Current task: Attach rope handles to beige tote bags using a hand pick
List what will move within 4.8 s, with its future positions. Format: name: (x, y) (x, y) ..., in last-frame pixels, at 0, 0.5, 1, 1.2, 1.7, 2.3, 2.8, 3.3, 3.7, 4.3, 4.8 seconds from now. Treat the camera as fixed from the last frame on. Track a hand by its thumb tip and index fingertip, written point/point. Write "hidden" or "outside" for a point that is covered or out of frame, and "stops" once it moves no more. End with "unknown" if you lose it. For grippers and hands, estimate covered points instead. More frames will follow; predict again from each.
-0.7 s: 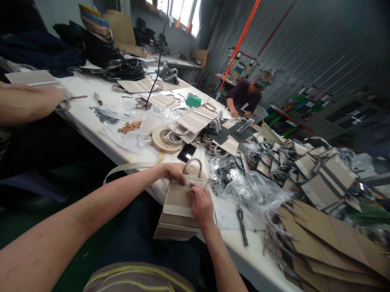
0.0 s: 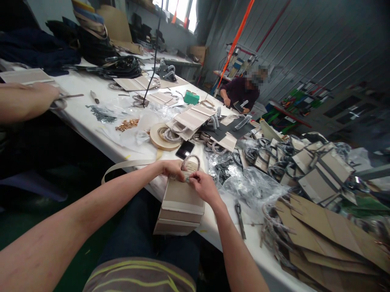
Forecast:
right hand: (191, 179)/(189, 180) (192, 178)/(188, 178) (192, 179)/(189, 180) (196, 176)/(194, 175) (193, 179)/(188, 180) (193, 179)/(189, 180) (190, 178)/(189, 182) (199, 180)/(196, 172) (193, 181)/(188, 181) (194, 179)/(189, 181) (197, 186)/(188, 180)

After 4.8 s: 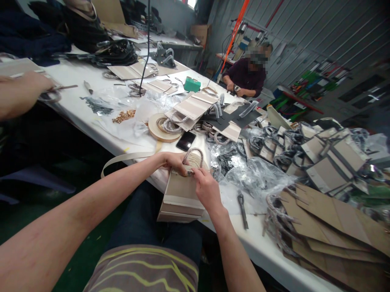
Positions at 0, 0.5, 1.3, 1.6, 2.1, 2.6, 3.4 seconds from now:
dark metal hand pick: (243, 210) (243, 210) (243, 210) (241, 194) (244, 210) (251, 212) (204, 170)
right hand: (198, 178)/(188, 172) (195, 180)/(187, 177) (195, 179)/(187, 174) (233, 186)/(238, 181) (245, 193)/(241, 196) (250, 194)/(252, 196) (214, 157)/(210, 175)

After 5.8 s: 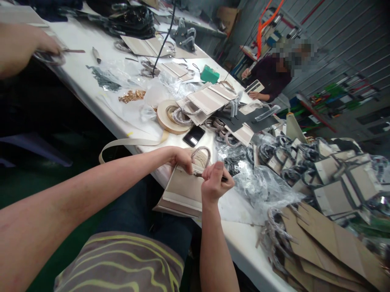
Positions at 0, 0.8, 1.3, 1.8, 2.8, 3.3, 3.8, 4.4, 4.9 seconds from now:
dark metal hand pick: (211, 178) (211, 165) (207, 180) (210, 178) (210, 169) (203, 179) (199, 173) (205, 162) (202, 169)
right hand: (220, 163)/(210, 180) (227, 137)/(221, 159) (222, 167)/(211, 183) (231, 163)/(217, 182) (230, 144)/(222, 166) (212, 166)/(202, 182) (206, 156)/(199, 173) (217, 130)/(215, 153) (214, 150)/(205, 169)

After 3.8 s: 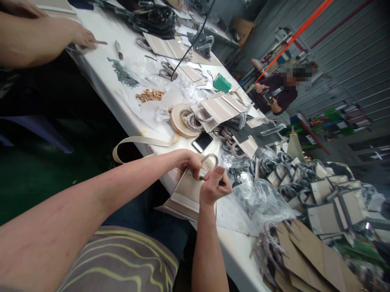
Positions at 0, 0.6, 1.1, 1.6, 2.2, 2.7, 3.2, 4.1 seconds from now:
beige tote bag with rope handles: (188, 191) (190, 192) (190, 192) (189, 191) (190, 192) (190, 192) (195, 191) (198, 193)
dark metal hand pick: (212, 181) (217, 171) (216, 178) (219, 184) (223, 184) (226, 185) hidden hidden
right hand: (222, 166)/(211, 181) (234, 143)/(227, 163) (230, 162)/(218, 178) (230, 175)/(216, 188) (235, 171)/(218, 185) (242, 171)/(226, 186) unknown

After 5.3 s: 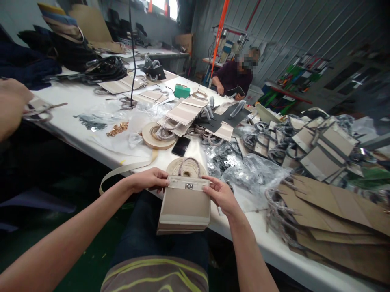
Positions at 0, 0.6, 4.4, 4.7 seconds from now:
beige tote bag with rope handles: (185, 204) (185, 191) hidden (183, 190)
left hand: (174, 184)/(170, 188) (174, 169)/(171, 170) unknown
right hand: (204, 186)/(201, 177) (202, 173)/(200, 166) (267, 183)/(261, 182) (263, 182)/(260, 183)

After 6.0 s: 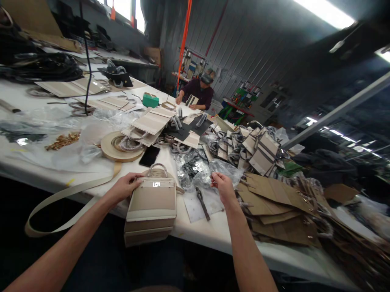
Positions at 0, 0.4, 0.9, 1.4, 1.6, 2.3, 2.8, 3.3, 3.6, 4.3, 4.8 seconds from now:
beige tote bag with rope handles: (152, 204) (150, 204) (153, 205) (148, 208) (147, 209) (145, 211) (144, 211) (145, 211) stops
small silver metal fitting: (212, 176) (225, 177) (194, 179) (153, 187) (154, 189) (140, 183) (140, 183) (140, 183) (143, 179) (142, 182) (141, 186)
right hand: (213, 173)/(210, 177) (228, 176)/(226, 179) (191, 178)/(192, 182) (152, 189)/(151, 192) (154, 188)/(154, 191) (141, 187)/(138, 185) (141, 186)/(137, 186) (141, 186)/(137, 187) (144, 178)/(141, 176) (139, 184)/(137, 181) (157, 190)/(156, 192)

